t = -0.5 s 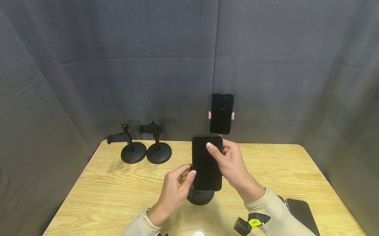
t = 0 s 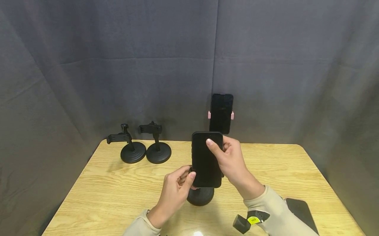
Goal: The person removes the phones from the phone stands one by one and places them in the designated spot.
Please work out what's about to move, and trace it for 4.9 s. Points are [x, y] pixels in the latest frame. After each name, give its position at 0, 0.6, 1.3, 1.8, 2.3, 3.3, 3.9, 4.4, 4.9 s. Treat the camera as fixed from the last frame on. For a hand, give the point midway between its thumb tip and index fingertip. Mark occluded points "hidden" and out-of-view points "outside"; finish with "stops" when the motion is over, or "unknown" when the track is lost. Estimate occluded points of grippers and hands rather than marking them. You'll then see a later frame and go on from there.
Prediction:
black smartphone: [207, 159] [208, 158] [207, 158] [207, 157] [207, 156] [207, 153] stops
right hand: [205, 141] [205, 139] [205, 138] [204, 137] [204, 135] [206, 133] stops

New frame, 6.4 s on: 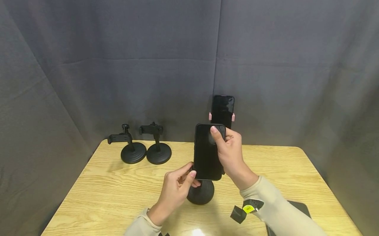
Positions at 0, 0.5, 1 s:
black smartphone: [209, 152] [210, 150] [231, 120]
left hand: [196, 165] [195, 164] [197, 173]
right hand: [209, 130] [210, 127] [236, 104]

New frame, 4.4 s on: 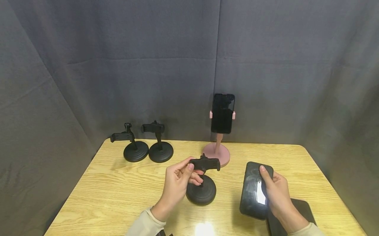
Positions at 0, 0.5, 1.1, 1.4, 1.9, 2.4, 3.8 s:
black smartphone: [256, 190] [254, 194] [255, 195] [255, 197] [254, 200] [255, 201] [257, 203]
black phone stand: [203, 178] [196, 172] [191, 160] [190, 156] [189, 151] [187, 146] [186, 143]
left hand: [196, 158] [190, 150] [186, 138] [185, 135] [185, 130] [185, 126] [183, 126]
right hand: [254, 167] [251, 169] [252, 171] [252, 172] [251, 175] [251, 176] [252, 180]

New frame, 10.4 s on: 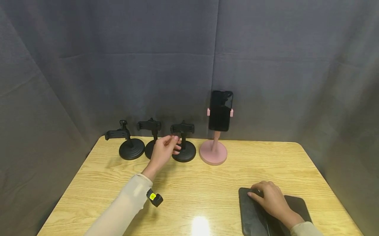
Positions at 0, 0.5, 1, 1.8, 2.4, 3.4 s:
left hand: [180, 137] [186, 145] [195, 147] [204, 141] [208, 136] [212, 125]
right hand: [247, 188] [245, 178] [237, 173] [232, 160] [230, 143] [225, 126]

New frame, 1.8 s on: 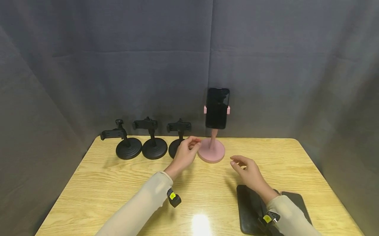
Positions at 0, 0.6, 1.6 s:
left hand: [202, 139] [205, 134] [209, 123]
right hand: [229, 157] [228, 141] [222, 124]

